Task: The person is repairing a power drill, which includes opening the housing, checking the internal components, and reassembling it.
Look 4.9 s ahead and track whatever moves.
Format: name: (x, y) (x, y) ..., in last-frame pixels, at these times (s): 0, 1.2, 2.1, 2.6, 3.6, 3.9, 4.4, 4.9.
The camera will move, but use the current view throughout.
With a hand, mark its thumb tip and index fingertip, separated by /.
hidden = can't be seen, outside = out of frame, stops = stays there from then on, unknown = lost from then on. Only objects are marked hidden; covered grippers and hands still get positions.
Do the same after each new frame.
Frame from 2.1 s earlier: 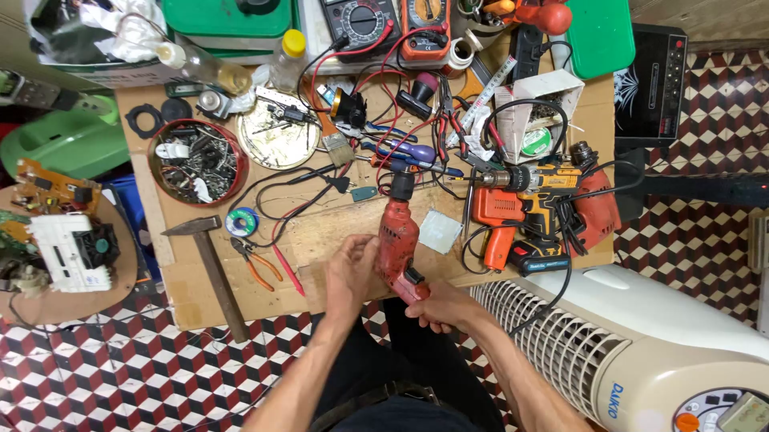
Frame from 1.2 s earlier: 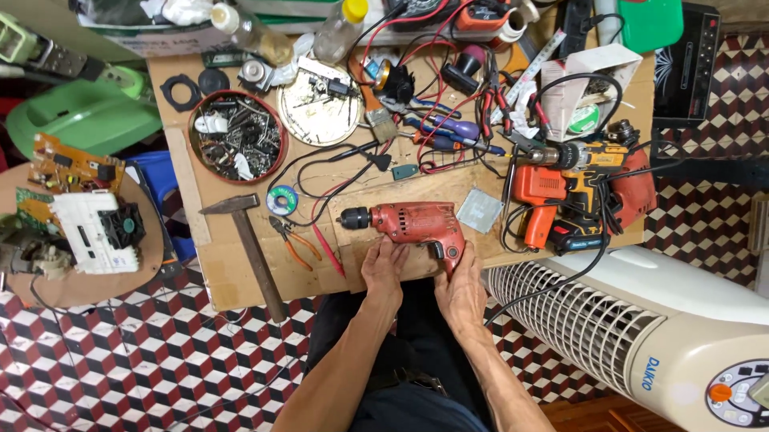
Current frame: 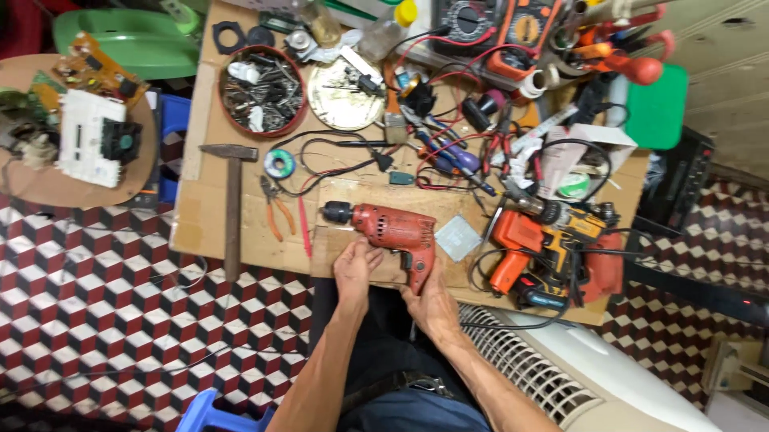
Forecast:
yellow and black cordless drill: (566, 228) (577, 226) (714, 208) (478, 256) (410, 269) (399, 273) (404, 270) (394, 280)
left hand: (362, 240)/(372, 240) (387, 235)/(379, 231) (389, 237)/(378, 232) (388, 240)/(379, 229) (385, 238)/(380, 227) (382, 238)/(379, 227) (392, 233)/(377, 225) (392, 231)/(375, 233)
right hand: (402, 287)/(432, 257) (549, 249)/(559, 245) (641, 199)/(650, 174) (466, 297)/(463, 266) (431, 301)/(439, 274) (402, 308)/(405, 243) (417, 300)/(394, 237) (405, 306)/(383, 250)

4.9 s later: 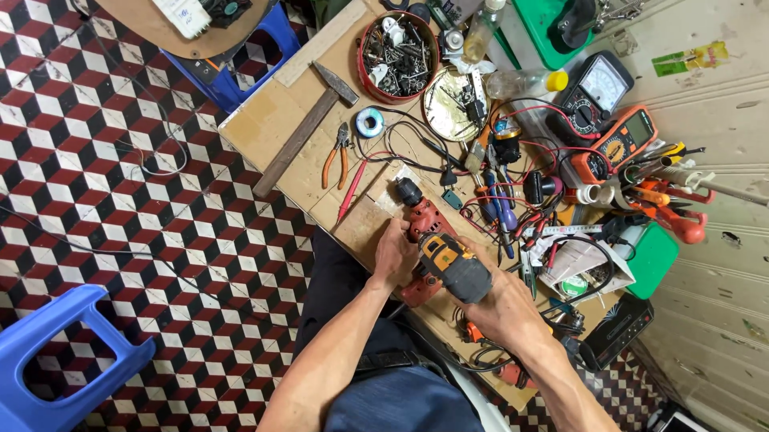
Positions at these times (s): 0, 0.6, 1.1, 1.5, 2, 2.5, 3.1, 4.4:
yellow and black cordless drill: (455, 266) (460, 259) (460, 249) (466, 252) (519, 306) (502, 354) (509, 347) (504, 338)
right hand: (450, 293)/(456, 238) (443, 283)/(453, 256) (444, 275)/(448, 250) (447, 275)/(452, 254) (482, 309)/(514, 267) (510, 340)/(530, 310) (479, 329)/(546, 309) (510, 325)/(533, 302)

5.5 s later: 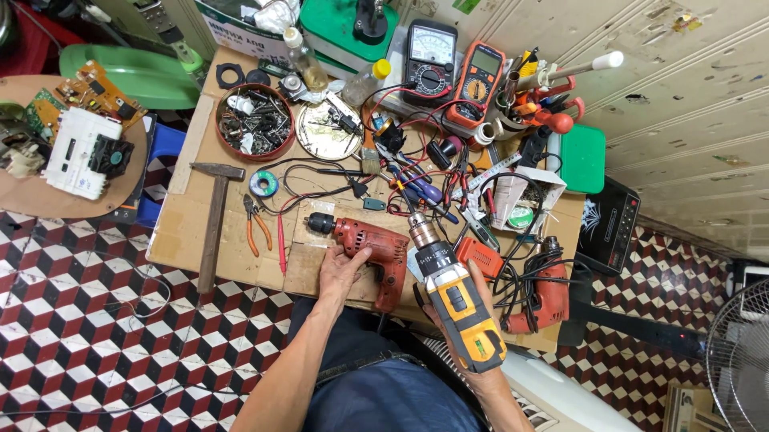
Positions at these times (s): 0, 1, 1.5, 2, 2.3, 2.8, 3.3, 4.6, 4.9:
yellow and black cordless drill: (461, 308) (454, 306) (446, 324) (462, 324) (429, 313) (508, 264) (513, 234) (486, 232) (486, 232)
purple-handled screwdriver: (424, 186) (424, 186) (424, 186) (424, 186) (424, 186) (424, 186) (424, 186) (433, 178) (450, 188)
left hand: (368, 252)/(349, 247) (364, 243)/(366, 239) (431, 220)/(432, 245) (444, 229)/(436, 245) (401, 226)/(409, 240) (334, 247)/(334, 249) (347, 239)/(347, 246) (382, 237)/(351, 245) (379, 232)/(353, 242)
right hand: (448, 299)/(468, 261) (432, 306)/(461, 261) (459, 283)/(433, 267) (427, 309)/(442, 271) (414, 319)/(446, 270) (466, 270)/(479, 248) (497, 231)/(487, 230) (436, 189)/(445, 173) (455, 193)/(463, 182)

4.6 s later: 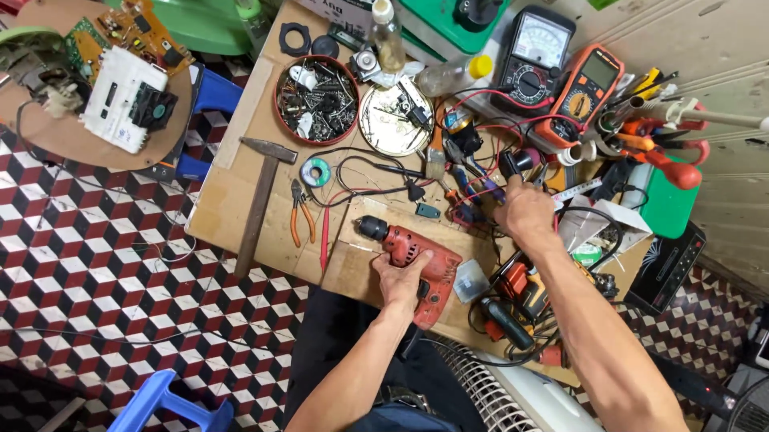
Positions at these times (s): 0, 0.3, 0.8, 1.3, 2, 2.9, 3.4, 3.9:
purple-handled screwdriver: (495, 191) (522, 222) (501, 301) (490, 295) (444, 308) (486, 244) (470, 248) (451, 235)
left hand: (429, 253)/(392, 250) (428, 250)/(396, 248) (432, 248)/(389, 253) (436, 250)/(394, 249) (429, 255)/(384, 240) (444, 255)/(401, 231) (443, 256)/(398, 235) (441, 255)/(396, 238)
right hand: (497, 207)/(511, 189) (529, 233)/(539, 218) (526, 319)/(519, 317) (494, 316)/(489, 305) (452, 333)/(450, 321) (495, 252)/(493, 239) (484, 260)/(473, 241) (452, 246)/(444, 237)

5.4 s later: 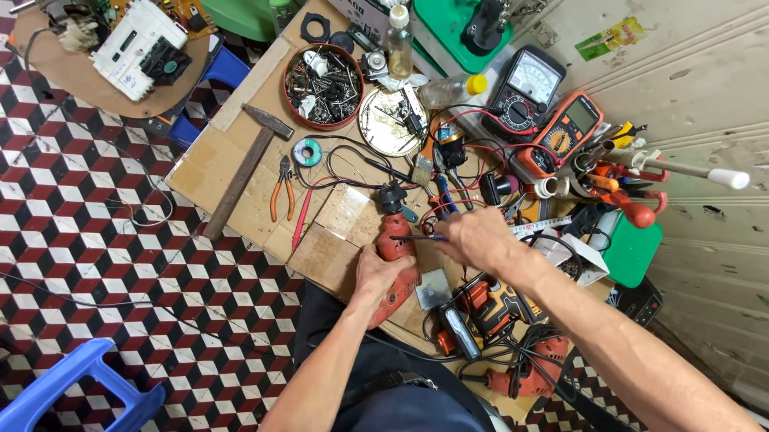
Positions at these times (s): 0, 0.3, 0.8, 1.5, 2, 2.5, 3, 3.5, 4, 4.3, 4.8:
red corded power drill: (396, 254) (400, 257) (395, 267) (417, 267) (453, 260) (469, 257) (467, 256) (451, 254) (409, 275) (407, 285) (400, 286)
purple-handled screwdriver: (441, 238) (456, 233) (470, 273) (478, 274) (480, 277) (476, 276) (480, 275) (476, 276) (454, 299) (471, 322) (481, 315)
left hand: (412, 261)/(388, 250) (418, 262)/(380, 249) (412, 278)/(379, 259) (430, 282)/(411, 241) (451, 285)/(462, 222) (453, 281)/(494, 229) (447, 273)/(491, 227) (449, 274)/(467, 216) (418, 289)/(427, 238) (420, 301)/(403, 259) (415, 292)/(398, 263)
right hand: (436, 246)/(443, 232) (452, 245)/(454, 229) (468, 281)/(469, 265) (480, 281)/(479, 266) (480, 284)/(476, 273) (467, 277)/(471, 271) (470, 278)/(469, 267) (468, 272)/(479, 275) (448, 295)/(445, 305) (455, 307)/(438, 293) (478, 307)/(454, 295)

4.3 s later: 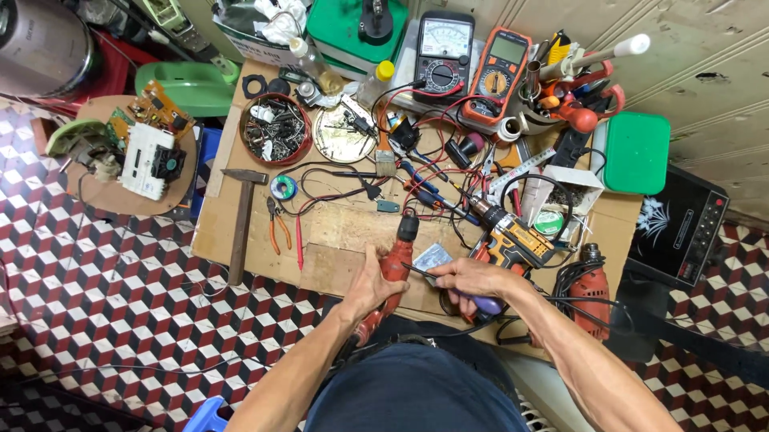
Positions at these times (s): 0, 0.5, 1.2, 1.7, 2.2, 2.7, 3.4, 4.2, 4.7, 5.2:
purple-handled screwdriver: (463, 292) (461, 283) (442, 274) (441, 267) (440, 268) (440, 276) (434, 273) stops
right hand: (439, 282)/(427, 272) (451, 277)/(433, 272) (438, 278)/(447, 283) (454, 253)/(448, 259) (447, 279)/(443, 264) (435, 279)/(429, 277) (430, 279)/(422, 267) (427, 279)/(419, 265) (438, 287)/(420, 266) (426, 276)/(422, 264)

